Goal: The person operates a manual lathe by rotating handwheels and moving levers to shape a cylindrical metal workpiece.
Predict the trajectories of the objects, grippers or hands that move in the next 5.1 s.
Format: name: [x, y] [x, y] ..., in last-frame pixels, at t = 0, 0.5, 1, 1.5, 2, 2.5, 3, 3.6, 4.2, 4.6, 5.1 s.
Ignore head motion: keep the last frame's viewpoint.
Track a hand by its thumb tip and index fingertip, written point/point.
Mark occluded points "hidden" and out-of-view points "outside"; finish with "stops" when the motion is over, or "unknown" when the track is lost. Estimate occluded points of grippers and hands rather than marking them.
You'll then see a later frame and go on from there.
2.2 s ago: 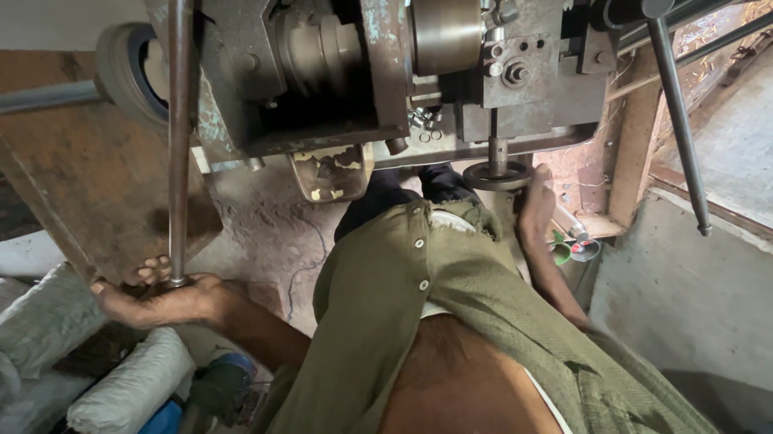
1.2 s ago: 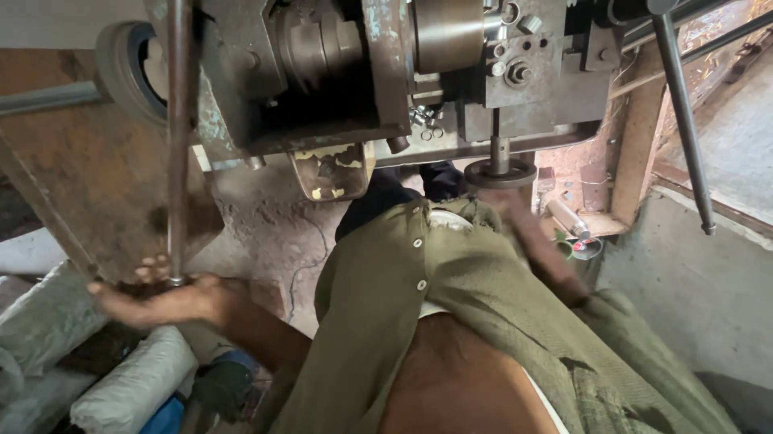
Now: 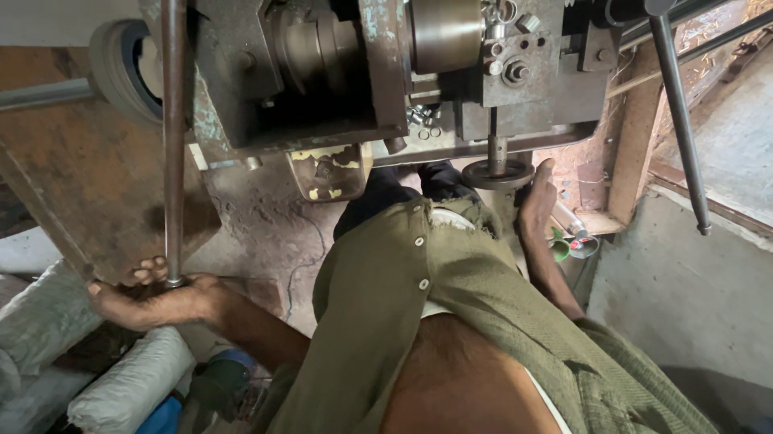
left hand: [97, 296]/[100, 278] [98, 296]/[119, 276] [143, 284]/[107, 299] [94, 292]/[98, 277] [95, 291]/[98, 272] [97, 291]/[103, 275] [119, 293]/[100, 281] [96, 297]/[109, 281] [96, 296]/[104, 277] [99, 294]/[114, 277] [111, 302]/[98, 273]
right hand: [549, 163]/[514, 180] [511, 186]/[505, 185] [483, 183]/[484, 173] [474, 196]/[473, 180] [551, 167]/[510, 185] [474, 183]/[472, 180] [476, 196]/[477, 189] [502, 185]/[494, 184] [549, 166]/[512, 184] [532, 171]/[507, 190] [510, 200]/[498, 205]

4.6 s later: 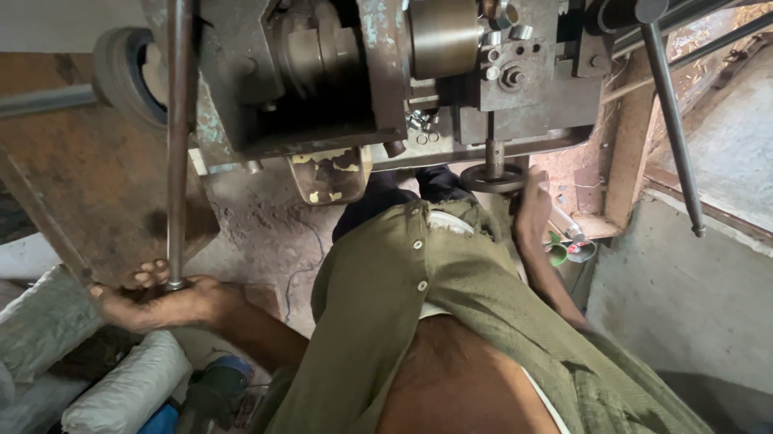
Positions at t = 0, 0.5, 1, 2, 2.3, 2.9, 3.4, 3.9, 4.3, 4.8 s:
left hand: [98, 298]/[113, 280] [110, 306]/[97, 277] [108, 312]/[93, 287] [94, 297]/[96, 280] [100, 305]/[103, 282] [102, 296]/[99, 275] [178, 301]/[92, 308] [94, 302]/[99, 280] stops
right hand: [528, 172]/[505, 191] [507, 201]/[496, 206] [495, 176]/[468, 177] [549, 167]/[514, 191] [544, 167]/[514, 199] [485, 202]/[482, 201] [462, 194]/[466, 188] [506, 183]/[493, 200] [543, 167]/[518, 185] [462, 188]/[469, 179]

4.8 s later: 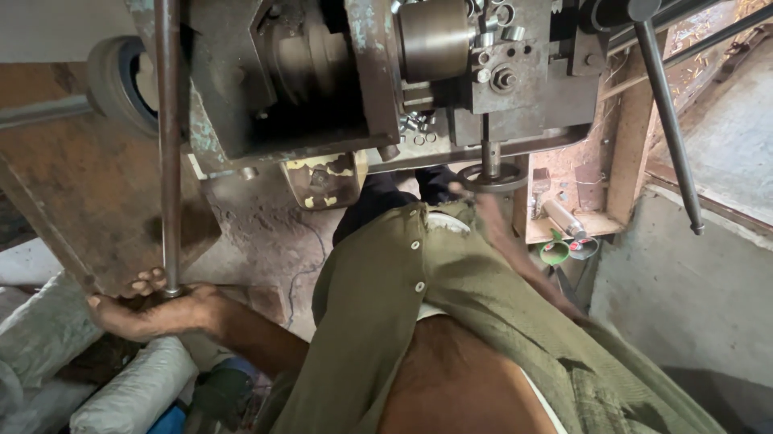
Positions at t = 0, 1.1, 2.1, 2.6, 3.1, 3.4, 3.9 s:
left hand: [96, 304]/[103, 284] [95, 304]/[97, 287] [95, 308]/[102, 289] [101, 307]/[106, 282] [143, 314]/[83, 312] [93, 308]/[93, 286] [93, 305]/[97, 286]
right hand: [462, 188]/[469, 179] [506, 180]/[505, 178] [546, 167]/[515, 188] [510, 195]/[504, 197] [473, 185]/[466, 174] [503, 182]/[499, 179] [543, 168]/[509, 180]

